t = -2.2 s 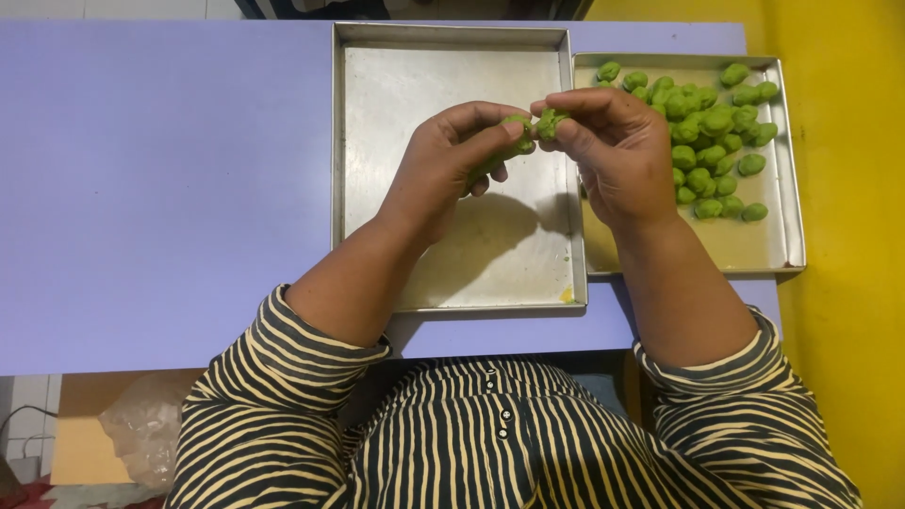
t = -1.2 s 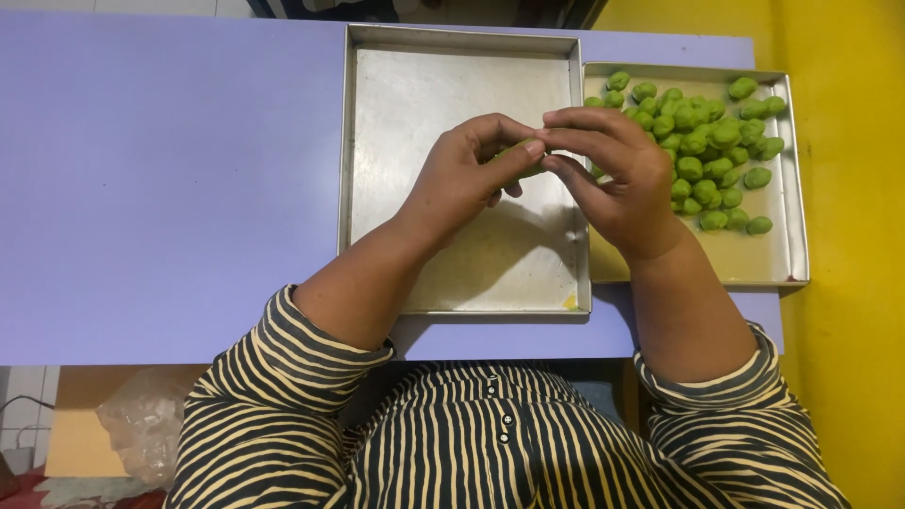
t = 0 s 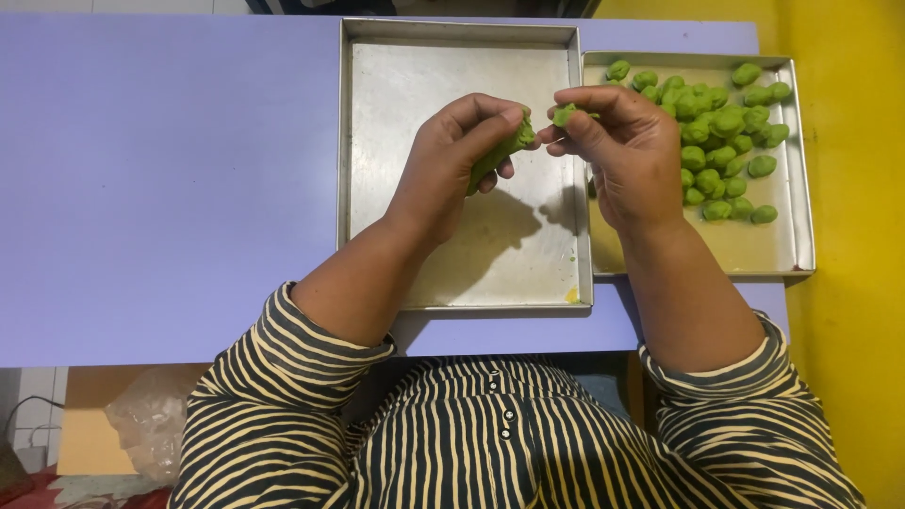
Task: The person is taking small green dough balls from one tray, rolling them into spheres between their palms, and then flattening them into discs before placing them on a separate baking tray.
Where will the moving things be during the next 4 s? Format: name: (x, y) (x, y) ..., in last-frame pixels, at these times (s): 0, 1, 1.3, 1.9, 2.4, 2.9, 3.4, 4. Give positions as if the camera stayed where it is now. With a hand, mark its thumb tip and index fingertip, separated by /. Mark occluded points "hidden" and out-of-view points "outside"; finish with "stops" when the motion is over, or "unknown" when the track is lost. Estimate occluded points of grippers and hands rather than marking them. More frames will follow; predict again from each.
small green dough ball: (564, 116) (563, 123) (589, 115) (574, 114) (594, 100) hidden hidden hidden
left hand: (516, 116)/(519, 122) (514, 114)/(519, 121) (513, 116)/(519, 120) (515, 115)/(519, 124) (507, 107)/(516, 114) (513, 120)/(524, 107) (530, 141)/(545, 117) (545, 156)/(541, 141)
right hand: (568, 116)/(561, 98) (567, 116)/(559, 104) (561, 117)/(563, 107) (547, 134)/(565, 99) (594, 103)/(586, 81) (664, 102)/(677, 123) (535, 170)/(536, 111) (538, 161)/(541, 142)

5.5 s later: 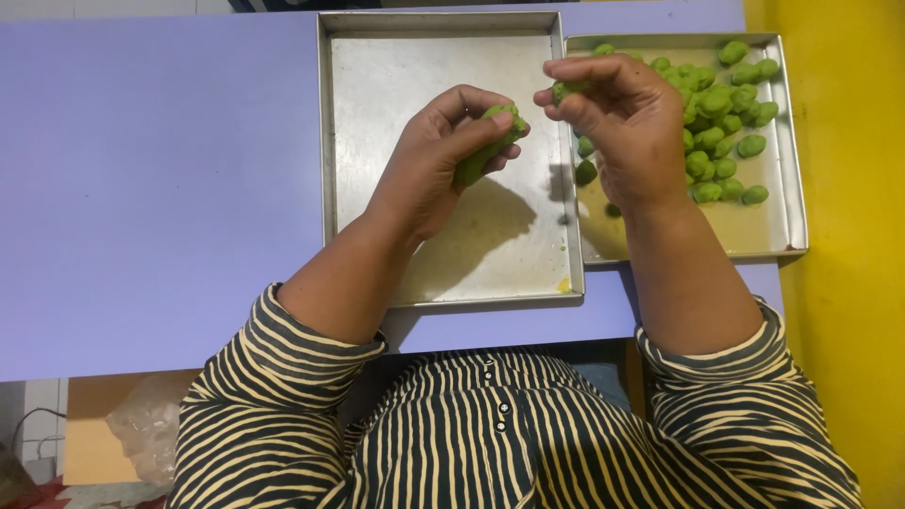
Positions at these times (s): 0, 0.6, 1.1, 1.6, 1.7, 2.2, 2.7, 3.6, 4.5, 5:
green dough log: (489, 144) (488, 139) (496, 131) (506, 134) (505, 133) (504, 134) (496, 141) stops
small green dough ball: (567, 93) (652, 43) hidden hidden hidden hidden hidden hidden hidden hidden
small green dough ball: hidden hidden hidden hidden hidden (543, 118) (548, 100) (544, 101) (569, 91) (636, 59)
left hand: (508, 121)/(505, 115) (501, 116)/(499, 106) (505, 119)/(517, 96) (520, 137)/(523, 124) (519, 133)/(522, 128) (515, 126)/(514, 125) (508, 122)/(510, 117) stops
right hand: (557, 102)/(561, 74) (668, 25)/(653, 30) (603, 60)/(600, 36) (515, 147)/(521, 119) (521, 143)/(525, 119) (536, 126)/(543, 94) (550, 110)/(545, 81) (563, 94)/(545, 77) (562, 93)/(563, 71) (576, 86)/(583, 78)

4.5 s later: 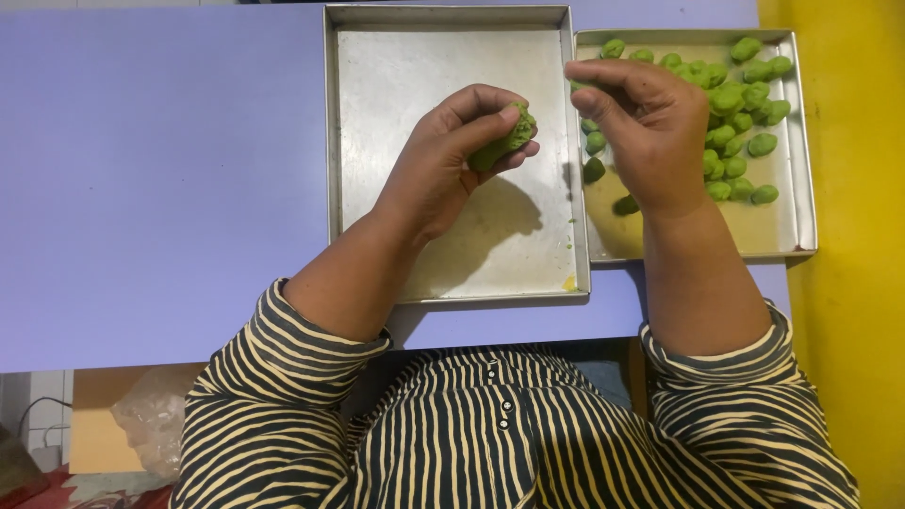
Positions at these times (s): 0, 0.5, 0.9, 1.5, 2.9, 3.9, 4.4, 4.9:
green dough log: (505, 139) (504, 139) (503, 125) (513, 116) (500, 126) (505, 128) (495, 136) (502, 131)
small green dough ball: (581, 88) (650, 56) (705, 30) hidden hidden hidden hidden hidden
small green dough ball: hidden hidden hidden hidden (538, 122) (546, 120) (562, 106) (577, 91)
left hand: (513, 116)/(516, 111) (512, 118)/(516, 112) (504, 107)/(508, 96) (514, 119)/(525, 95) (524, 124)/(521, 110) (530, 132)/(524, 117) (536, 139)/(527, 126) (525, 132)/(513, 125)
right hand: (574, 90)/(576, 67) (588, 83)/(596, 74) (722, 21)/(702, 40) (639, 58)/(640, 40) (542, 130)/(542, 103) (529, 140)/(537, 100) (537, 138)/(533, 126) (552, 109)/(576, 80)

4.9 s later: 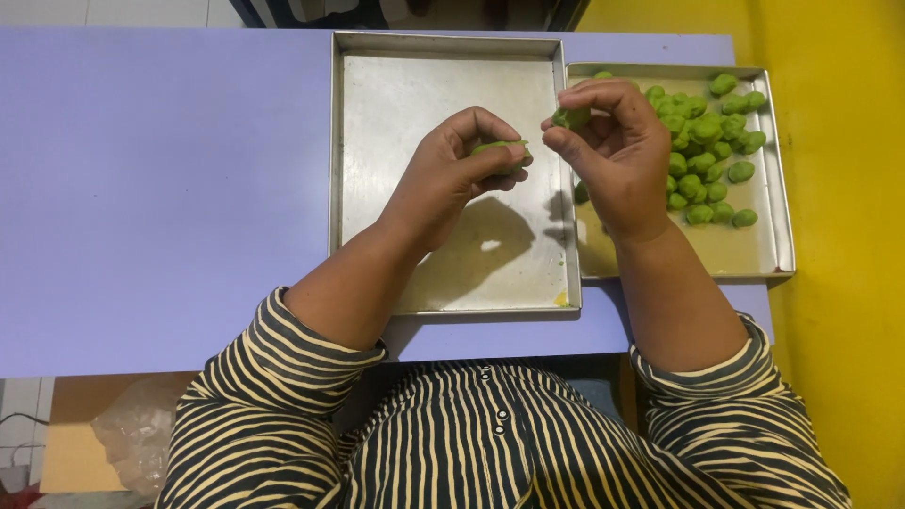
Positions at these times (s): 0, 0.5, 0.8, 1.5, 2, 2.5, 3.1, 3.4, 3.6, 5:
small green dough ball: (570, 117) (549, 132) (545, 130) (549, 136) (546, 136) (553, 128) (679, 85) hidden hidden hidden
left hand: (521, 153)/(510, 147) (519, 149)/(509, 143) (518, 148)/(508, 143) (520, 146)/(513, 137) (514, 145)/(506, 142) (511, 138)/(502, 135) (498, 127)/(500, 119) (499, 133)/(510, 110) (507, 137)/(512, 109) (520, 148)/(520, 142)
right hand: (546, 133)/(568, 107) (542, 133)/(542, 119) (528, 141)/(532, 116) (531, 142)/(539, 132) (527, 144)/(535, 124) (526, 152)/(536, 115) (664, 93)/(666, 66) (624, 88)/(622, 75) (546, 139)/(559, 85) (547, 147)/(546, 115)

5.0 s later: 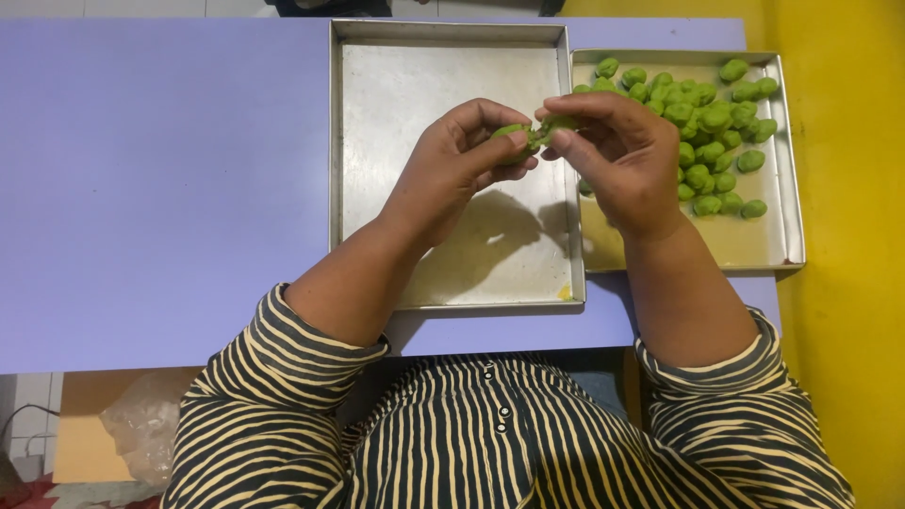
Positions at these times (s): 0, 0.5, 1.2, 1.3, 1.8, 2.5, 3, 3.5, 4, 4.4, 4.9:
green dough log: (513, 139) (507, 130) (509, 139) (511, 140) (503, 126) (501, 110) (502, 113) (503, 107) (531, 146) (534, 150) (517, 132)
small green dough ball: (559, 127) (566, 113) (564, 111) (564, 111) (563, 110) (580, 99) (583, 104) hidden hidden hidden hidden
left hand: (524, 139)/(524, 133) (511, 127)/(512, 119) (530, 142)/(529, 129) (534, 144)/(532, 133) (509, 122)/(511, 110) (487, 109)/(505, 87) (490, 111)/(505, 88) (500, 115)/(506, 82) (532, 152)/(534, 131) (536, 154)/(535, 142) (522, 136)/(533, 107)
right hand: (552, 137)/(551, 105) (550, 125)/(561, 111) (524, 148)/(523, 134) (529, 147)/(527, 136) (569, 108)/(560, 87) (584, 101)/(594, 90) (592, 96)/(602, 89) (653, 90)/(650, 79) (523, 168)/(526, 121) (535, 160)/(541, 138) (585, 122)/(583, 93)

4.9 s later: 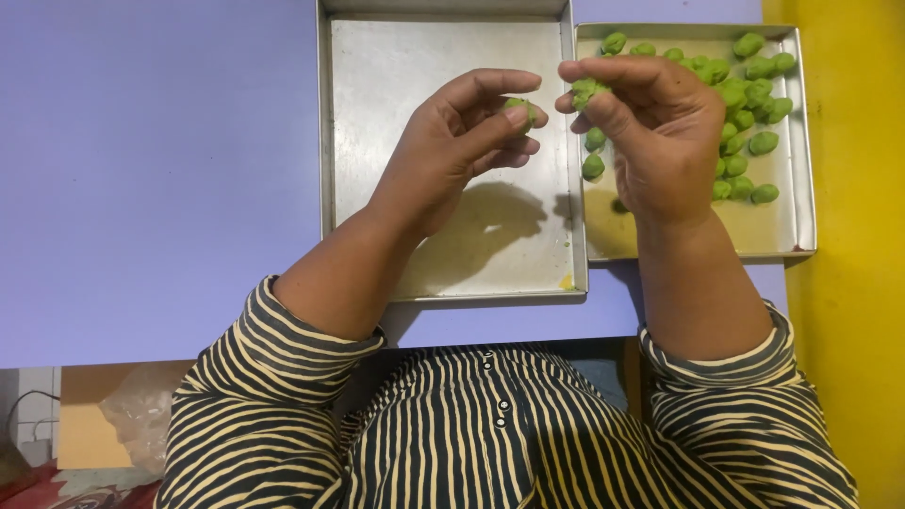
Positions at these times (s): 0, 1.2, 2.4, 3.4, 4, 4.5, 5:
green dough log: (518, 113) (513, 112) (513, 108) (475, 97) (492, 102) (507, 107) (584, 72)
small green dough ball: (587, 95) (550, 107) (571, 94) hidden hidden hidden hidden
left hand: (523, 117)/(535, 85) (519, 113)/(530, 87) (514, 107)/(530, 87) (497, 93)/(507, 82) (488, 86)/(513, 96) (463, 65)/(543, 70) (451, 60)/(550, 67)
right hand: (591, 101)/(589, 69) (547, 120)/(554, 81) (579, 89)/(576, 69) (706, 13)/(705, 16) (668, 38)/(669, 25) (511, 132)/(526, 99) (587, 89)/(593, 68)

